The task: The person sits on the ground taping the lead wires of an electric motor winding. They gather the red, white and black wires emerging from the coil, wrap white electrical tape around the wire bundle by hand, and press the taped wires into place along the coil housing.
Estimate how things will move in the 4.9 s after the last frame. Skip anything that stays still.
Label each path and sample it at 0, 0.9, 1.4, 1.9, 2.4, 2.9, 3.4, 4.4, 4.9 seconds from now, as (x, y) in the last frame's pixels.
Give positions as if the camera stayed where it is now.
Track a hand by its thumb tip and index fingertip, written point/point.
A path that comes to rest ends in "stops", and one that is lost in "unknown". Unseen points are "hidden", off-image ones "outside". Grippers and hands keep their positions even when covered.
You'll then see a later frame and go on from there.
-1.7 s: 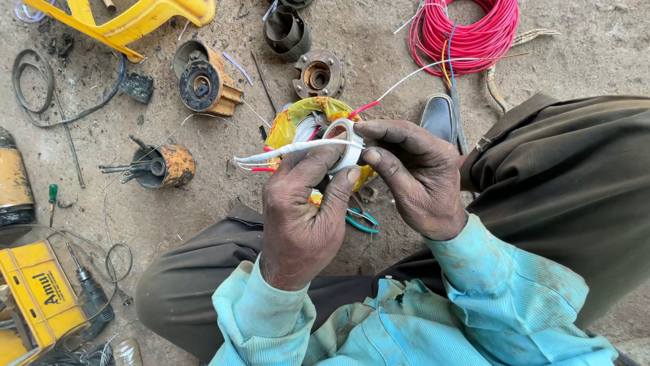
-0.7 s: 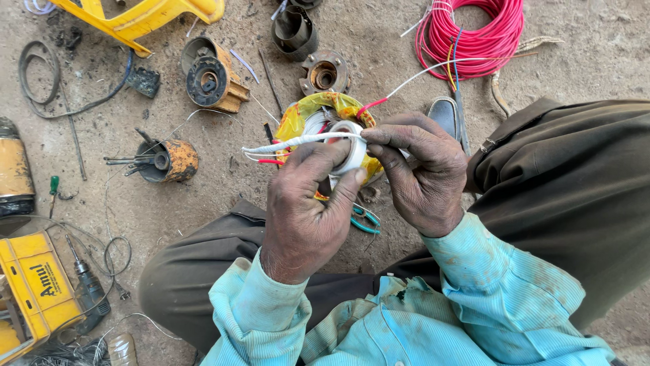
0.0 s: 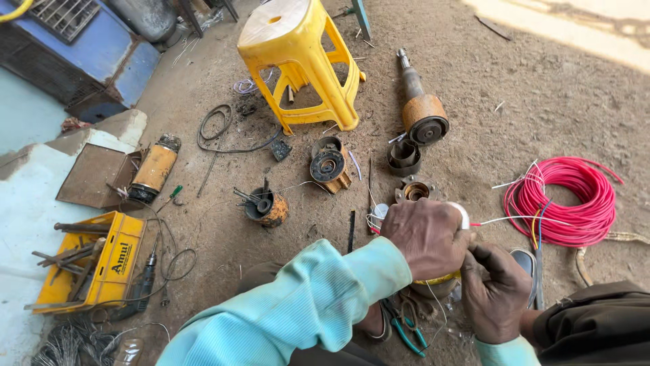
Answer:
white electrical tape roll: (458, 217) (463, 233) (466, 244) (429, 237) (444, 216) (456, 261) (436, 260) (449, 240) (427, 268)
white taped lead wire bundle: hidden hidden (425, 250) (437, 250) (450, 242) (442, 256) (449, 244) (431, 256) (433, 256)
left hand: (464, 236)/(450, 231) (448, 232)/(427, 242) (466, 281)/(476, 241) (441, 230)/(417, 239) (461, 237)/(439, 234) (462, 280)/(451, 254) (449, 236)/(424, 238) (454, 268)/(441, 244) (439, 276)/(424, 257)
right hand: (464, 254)/(468, 245) (449, 255)/(449, 245) (452, 254)/(440, 242) (440, 257)/(441, 246) (454, 257)/(455, 242) (466, 257)/(454, 245) (456, 251)/(453, 243) (456, 261)/(446, 248) (449, 263)/(443, 257)

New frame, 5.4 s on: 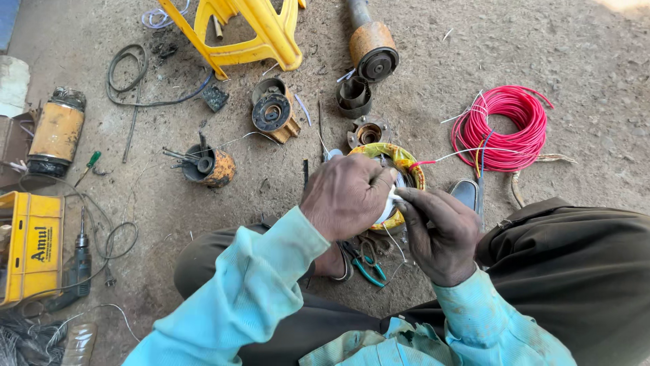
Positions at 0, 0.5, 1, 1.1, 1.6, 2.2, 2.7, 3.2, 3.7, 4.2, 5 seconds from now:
white electrical tape roll: (386, 206) (386, 170) (386, 220) (395, 193) (382, 209) (376, 167) (378, 163) (374, 154) (374, 155) (373, 156) (375, 192)
white taped lead wire bundle: (396, 196) (398, 198) (378, 192) (388, 197) (394, 186) (393, 201) (400, 207) (396, 186) (389, 173) (408, 179) (365, 178)
left hand: (399, 169)/(383, 181) (406, 181)/(393, 180) (399, 252)/(389, 208) (402, 238)/(394, 186) (386, 177)/(372, 184) (396, 184)/(385, 181) (398, 180)/(389, 180) (391, 169)/(383, 168) (380, 151)/(372, 174) (392, 186)/(381, 155) (382, 232)/(382, 180)
right hand: (405, 199)/(408, 187) (399, 205)/(402, 191) (403, 203)/(394, 197) (402, 208)/(391, 194) (405, 197)/(404, 188) (392, 207)/(397, 194) (411, 216)/(415, 200) (404, 211)/(416, 169) (399, 184)/(393, 160) (404, 188)/(398, 166) (394, 187)/(384, 181)

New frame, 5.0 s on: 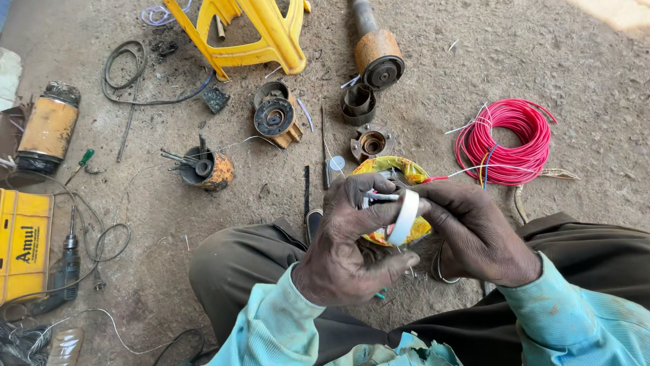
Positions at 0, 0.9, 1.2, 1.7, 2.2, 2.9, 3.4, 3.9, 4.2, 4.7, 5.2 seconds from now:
white electrical tape roll: (404, 217) (394, 190) (393, 222) (391, 201) (380, 183) (386, 220) (382, 175) (371, 183) (386, 170) (365, 188) (375, 203)
white taped lead wire bundle: (386, 197) (400, 198) (378, 196) (398, 186) (404, 193) (382, 192) (390, 188) (376, 185) (396, 188) (391, 189) (381, 182)
left hand: (410, 259)/(415, 205) (391, 172)/(379, 189) (411, 241)/(406, 222) (391, 164)/(384, 184) (395, 220)/(384, 190) (401, 236)/(396, 211) (385, 167)/(375, 186) (387, 217)/(383, 190) (393, 165)/(388, 183) (384, 218)/(379, 194) (364, 169)/(365, 175)
right hand: (418, 209)/(405, 201) (405, 205)/(408, 185) (411, 207)/(406, 198) (405, 199)/(406, 180) (409, 204)/(401, 188) (407, 196)/(400, 191) (394, 201)/(392, 176) (409, 199)/(397, 177) (401, 199)/(400, 177) (403, 197)/(393, 183) (395, 197)/(395, 182)

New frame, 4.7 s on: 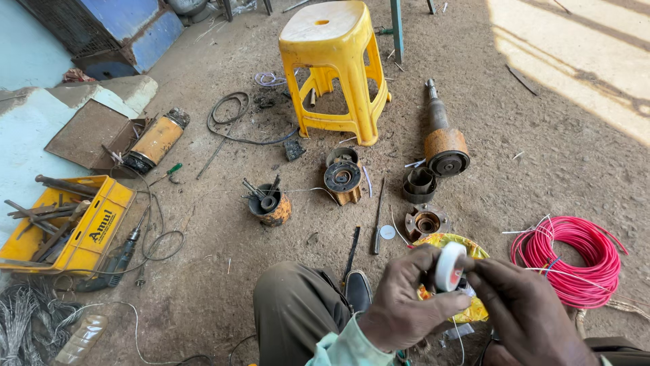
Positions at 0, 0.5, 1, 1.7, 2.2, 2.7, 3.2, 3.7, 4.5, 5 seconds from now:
white electrical tape roll: (450, 266) (448, 284) (450, 247) (440, 252) (461, 284) (453, 239) (455, 284) (467, 281) (454, 270) (449, 243)
white taped lead wire bundle: (462, 276) (456, 266) (468, 284) (443, 261) (466, 262) (474, 272) (450, 259) (459, 266) (448, 261) (453, 264)
left hand: (466, 299)/(461, 276) (444, 250)/(442, 255) (472, 268)/(461, 262) (456, 283)/(455, 260) (450, 252)/(444, 260) (471, 257)/(463, 244) (464, 291)/(463, 283) (464, 242)/(462, 268) (444, 244)/(444, 255) (463, 250)/(467, 259)
right hand: (474, 287)/(465, 271) (469, 284)/(470, 270) (471, 289)/(473, 276) (477, 278)/(469, 264) (481, 270)/(482, 262) (474, 274)/(473, 266) (473, 267)/(472, 260) (464, 269)/(463, 260) (459, 266)/(459, 258) (456, 274)/(455, 263)

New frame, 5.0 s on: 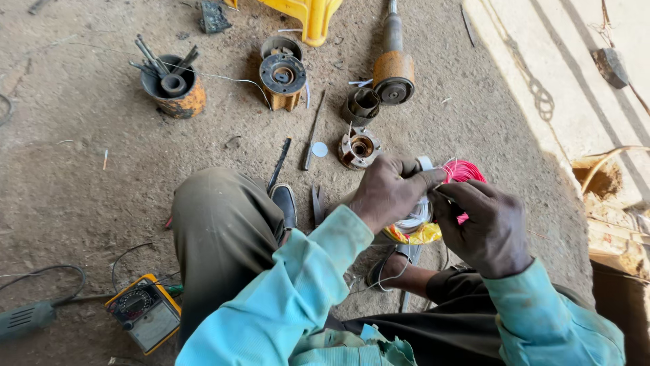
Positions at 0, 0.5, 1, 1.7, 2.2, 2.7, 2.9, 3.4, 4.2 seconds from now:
white electrical tape roll: (425, 168) (421, 177) (419, 196) (419, 194) (422, 197) (423, 203) (418, 195) (420, 205) (413, 206)
white taped lead wire bundle: (435, 189) (407, 185) (425, 180) (425, 181) (431, 186) (423, 180) (426, 180) (429, 189) (444, 188)
left hand: (438, 177)/(434, 186) (429, 200)/(433, 189) (421, 181)/(414, 188) (419, 177)/(413, 189) (433, 171)/(425, 191) (429, 203)/(417, 201) (436, 204)/(434, 204) (429, 177)/(430, 190) (423, 177)/(425, 192)
right hand: (436, 199)/(437, 189) (443, 191)/(439, 185) (439, 188)/(439, 184) (439, 189)/(440, 184) (434, 194)/(437, 188) (441, 186)/(438, 181) (441, 190)/(437, 185) (437, 196)/(437, 188) (429, 203)/(430, 192)

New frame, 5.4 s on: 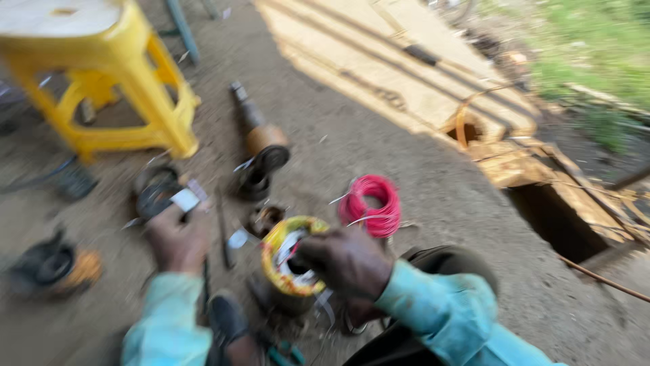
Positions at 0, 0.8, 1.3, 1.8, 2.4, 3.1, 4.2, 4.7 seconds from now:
white electrical tape roll: (185, 200) (80, 220) outside outside hidden hidden hidden hidden
white taped lead wire bundle: (305, 250) (330, 244) (324, 242) (318, 239) (318, 239) (318, 239) (332, 268) (325, 235)
left hand: (207, 201)/(206, 202) (110, 228)/(121, 242) outside outside outside/(132, 361) (290, 259)/(290, 261) (249, 232)/(254, 226) (204, 240)/(209, 237)
right hand: (296, 277)/(296, 265) (331, 231)/(335, 233) unknown

